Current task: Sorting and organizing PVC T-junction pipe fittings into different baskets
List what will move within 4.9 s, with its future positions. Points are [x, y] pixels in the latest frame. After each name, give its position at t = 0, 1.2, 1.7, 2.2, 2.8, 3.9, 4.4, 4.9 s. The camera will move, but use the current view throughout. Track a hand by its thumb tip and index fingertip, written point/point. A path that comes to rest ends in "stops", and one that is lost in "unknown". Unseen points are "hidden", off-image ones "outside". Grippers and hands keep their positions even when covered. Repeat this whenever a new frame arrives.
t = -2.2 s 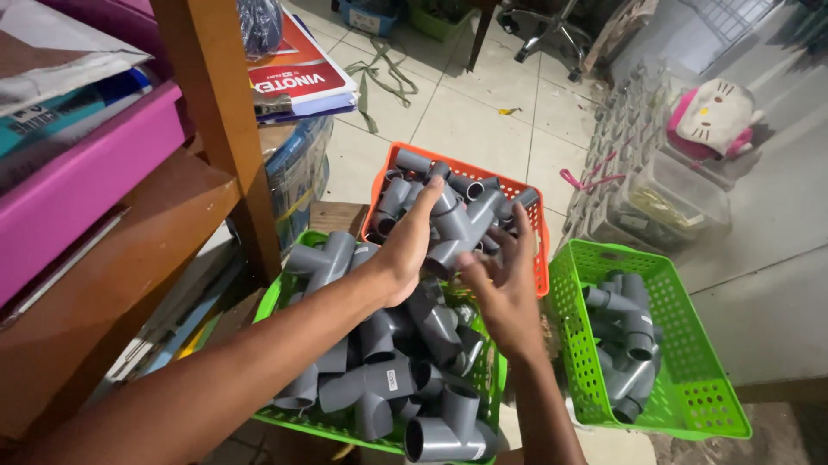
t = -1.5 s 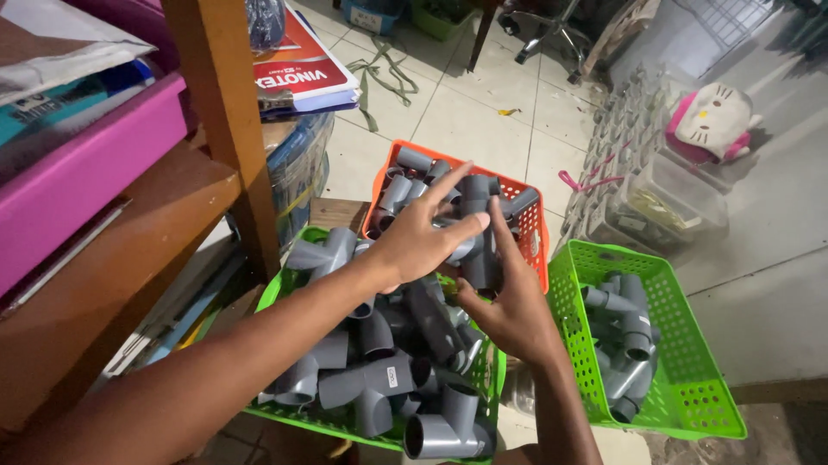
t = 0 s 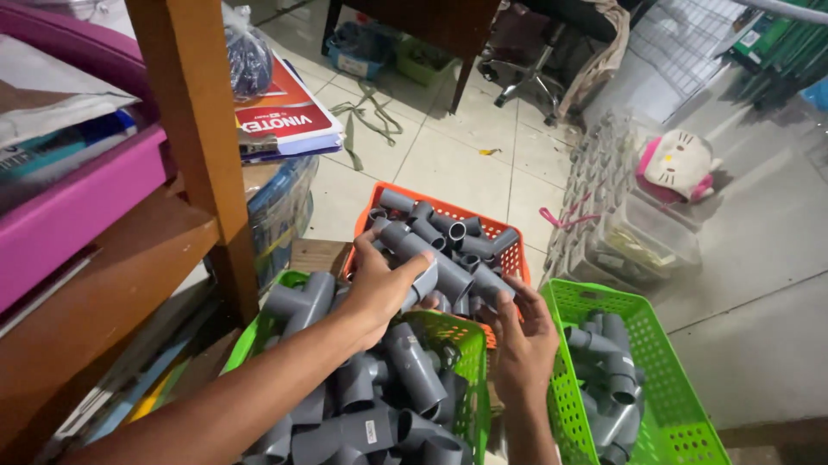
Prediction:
gray PVC tee fitting: [433, 269] [441, 267] [537, 313] [659, 348] [608, 356] stops
gray PVC tee fitting: hidden hidden hidden hidden hidden [445, 267] [436, 262] [425, 264]
short gray PVC pipe: [392, 235] [423, 237] hidden hidden hidden hidden hidden hidden
short gray PVC pipe: [490, 284] hidden [539, 258] [651, 326] hidden hidden hidden hidden
left hand: [429, 253]/[392, 234] [456, 264]/[421, 224] [498, 285]/[489, 240] [446, 287]/[450, 268] [423, 283]/[431, 287] [446, 268]/[434, 253] [428, 256]/[426, 248] [445, 265]/[417, 239]
right hand: [505, 297]/[507, 280] [422, 347]/[462, 263] [546, 347]/[549, 284] [632, 346]/[670, 347] [509, 367]/[517, 343] [500, 252]/[493, 241] [468, 282]/[472, 261] [492, 268]/[499, 260]

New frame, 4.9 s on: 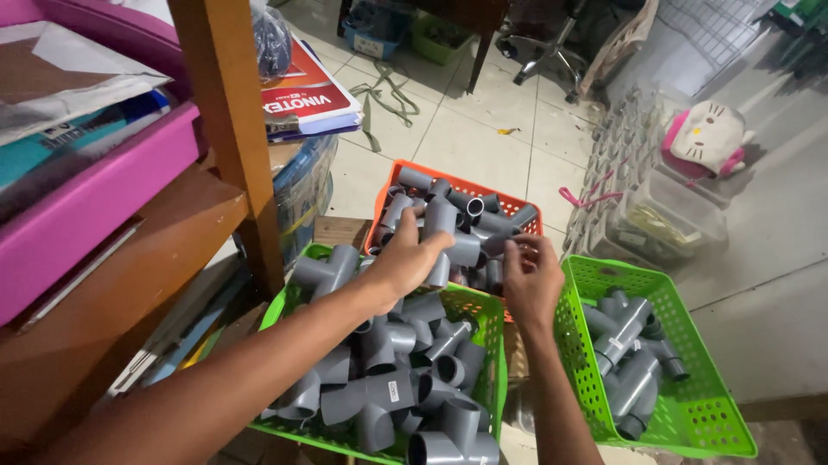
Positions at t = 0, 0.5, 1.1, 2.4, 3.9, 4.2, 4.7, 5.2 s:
gray PVC tee fitting: [444, 239] [461, 266] [460, 265] [448, 257] [437, 253] [440, 252] [475, 277] [460, 258]
short gray PVC pipe: [499, 243] [514, 227] [477, 235] hidden hidden hidden hidden hidden
short gray PVC pipe: hidden hidden hidden hidden [477, 258] [478, 240] [485, 233] [445, 217]
left hand: [463, 240]/[436, 215] [482, 260]/[481, 235] [478, 255]/[480, 208] [465, 243]/[429, 210] [447, 232]/[416, 204] [444, 224]/[411, 207] [482, 264]/[477, 211] [461, 239]/[438, 212]
right hand: [510, 246]/[517, 238] [539, 235]/[549, 207] [491, 242]/[484, 207] [476, 274]/[483, 248] [486, 264]/[486, 227] [433, 285]/[506, 221] [485, 313]/[500, 210] [511, 227]/[516, 207]

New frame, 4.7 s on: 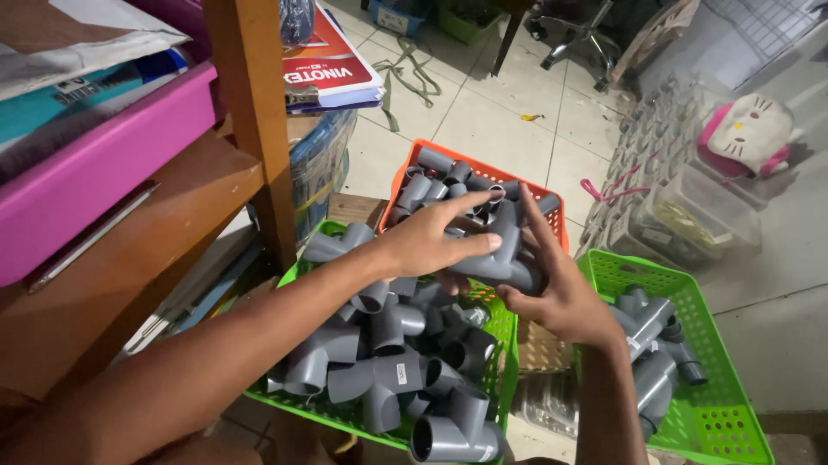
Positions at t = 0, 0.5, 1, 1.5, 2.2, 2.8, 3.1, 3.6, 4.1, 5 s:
gray PVC tee fitting: [492, 258] [478, 238] [473, 233] [474, 235] [474, 235] [472, 244] [474, 238] [471, 240] [481, 255] [670, 312]
short gray PVC pipe: [506, 213] [465, 195] [459, 190] [460, 190] [458, 193] [459, 195] [455, 194] [460, 195] [481, 208] [636, 314]
short gray PVC pipe: hidden hidden hidden hidden [543, 229] [512, 235] [510, 230] [499, 216] [569, 242] [675, 282]
left hand: [502, 245]/[498, 190] [480, 219]/[457, 190] [468, 212]/[452, 185] [467, 212]/[450, 186] [465, 226]/[443, 188] [469, 242]/[452, 194] [468, 238]/[449, 188] [481, 217]/[452, 184] [488, 230]/[480, 194] [493, 269]/[497, 235]
right hand: [499, 297]/[523, 190] [532, 211]/[539, 190] [478, 247]/[484, 217] [477, 257]/[484, 243] [541, 223]/[528, 234] [518, 231]/[508, 238] [514, 232]/[499, 225] [447, 278]/[509, 193] [438, 297]/[498, 188] [627, 326]/[682, 262]

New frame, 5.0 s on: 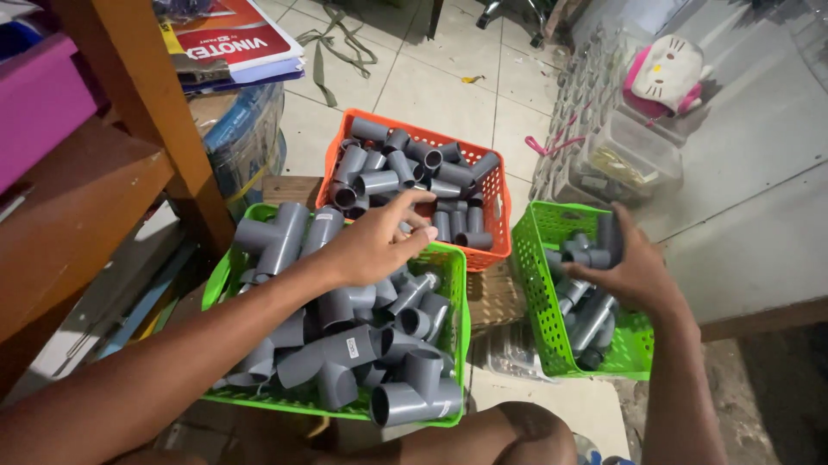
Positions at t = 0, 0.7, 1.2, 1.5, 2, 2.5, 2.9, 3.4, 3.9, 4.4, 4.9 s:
gray PVC tee fitting: [603, 252] [572, 261] [587, 261] stops
gray PVC tee fitting: [418, 394] [418, 394] [416, 393] [415, 392] [396, 172] [396, 172] [400, 190] [415, 208] [411, 212] [413, 211] [386, 179]
short gray PVC pipe: [574, 258] [560, 238] stops
short gray PVC pipe: [605, 223] [540, 268] stops
short gray PVC pipe: hidden hidden hidden hidden hidden [449, 162] [450, 159] [437, 168] [447, 176] [434, 179] [386, 135]
left hand: [431, 233]/[434, 199] [416, 201]/[424, 188] [414, 199]/[421, 189] [408, 191]/[419, 188] [400, 162]/[404, 171] [402, 158]/[404, 174] [409, 175]/[404, 168] [418, 201]/[419, 187] [415, 203]/[415, 184] [413, 214]/[418, 172] [371, 158]/[379, 141]
right hand: [567, 271]/[612, 204] [545, 258]/[562, 232] [418, 396]/[405, 348] [412, 395]/[399, 348] [432, 158]/[426, 164] [440, 187]/[448, 154] [442, 166]/[464, 149] [447, 158]/[437, 144] [466, 162]/[445, 145] [466, 167]/[421, 150] [396, 148]/[384, 121]

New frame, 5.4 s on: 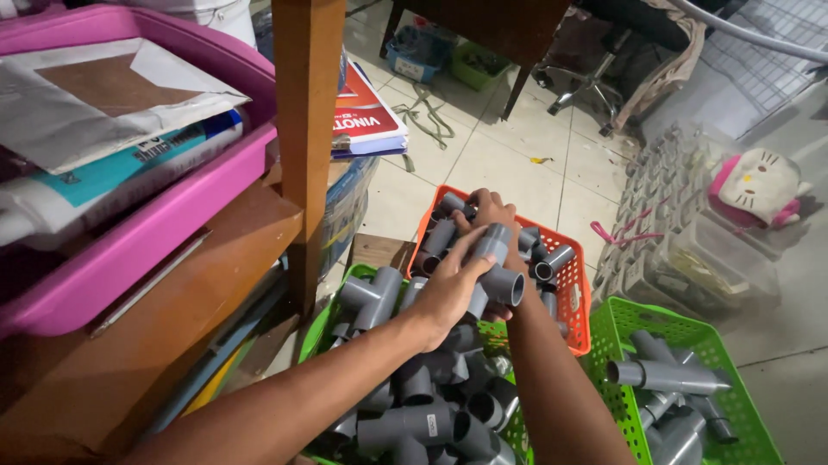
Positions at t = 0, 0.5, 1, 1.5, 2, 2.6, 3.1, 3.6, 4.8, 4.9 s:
gray PVC tee fitting: [492, 269] [485, 265] [462, 262] [456, 259] [460, 261] [462, 273] [460, 277] [457, 273] [500, 284] [511, 288]
short gray PVC pipe: [499, 232] [487, 222] [453, 223] [449, 221] [453, 223] [453, 230] [454, 236] [440, 233] [476, 241] [491, 243]
short gray PVC pipe: hidden [525, 229] [506, 270] [496, 267] [496, 266] [502, 276] [502, 281] [497, 265] [527, 274] [550, 290]
short gray PVC pipe: hidden hidden [567, 263] [567, 263] [567, 263] [561, 256] [555, 263] [553, 263] [520, 332] [525, 335]
left hand: [497, 255]/[491, 226] [493, 255]/[474, 213] [479, 254]/[442, 217] [481, 248]/[437, 215] [488, 251]/[438, 220] [481, 254]/[435, 226] [479, 254]/[437, 233] [462, 241]/[431, 229] [498, 268]/[462, 231] [509, 279]/[482, 237]
right hand: [455, 217]/[473, 203] [551, 228]/[541, 224] [530, 255]/[506, 262] [519, 253]/[490, 248] [516, 256]/[491, 227] [533, 276]/[529, 263] [536, 278]/[543, 271] [567, 277]/[577, 261] [505, 335]/[539, 266] [506, 344]/[531, 265]

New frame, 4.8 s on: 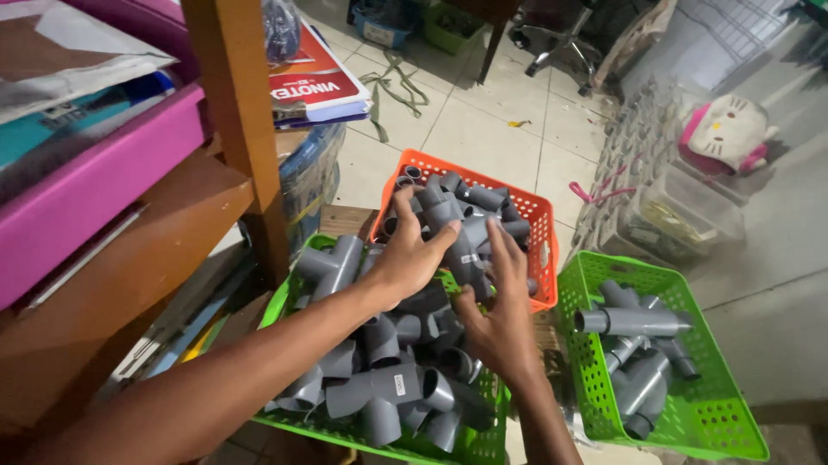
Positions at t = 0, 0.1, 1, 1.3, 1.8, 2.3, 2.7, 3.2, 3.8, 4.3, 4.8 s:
gray PVC tee fitting: [455, 239] [465, 242] [726, 374] [703, 395] [682, 409] stops
short gray PVC pipe: [591, 320] [591, 320] [591, 320] [591, 320] [591, 320] [591, 320] [591, 320] [591, 320] [591, 320] [589, 318] [605, 333]
short gray PVC pipe: [484, 227] [508, 243] [682, 352] hidden hidden hidden hidden hidden hidden hidden hidden
short gray PVC pipe: [476, 284] [482, 287] [729, 340] hidden hidden hidden hidden hidden hidden hidden hidden
left hand: [456, 224]/[421, 191] [466, 234]/[439, 195] [525, 319]/[537, 266] [520, 321]/[535, 281] [511, 314]/[527, 278] [511, 313]/[529, 275] [508, 316]/[523, 270] [505, 314]/[521, 268] [505, 316]/[518, 273] [490, 326]/[507, 287] [496, 271]/[510, 240]
right hand: [464, 289]/[492, 217] [465, 298]/[485, 216] [695, 372]/[735, 377] [679, 400]/[715, 374] unknown

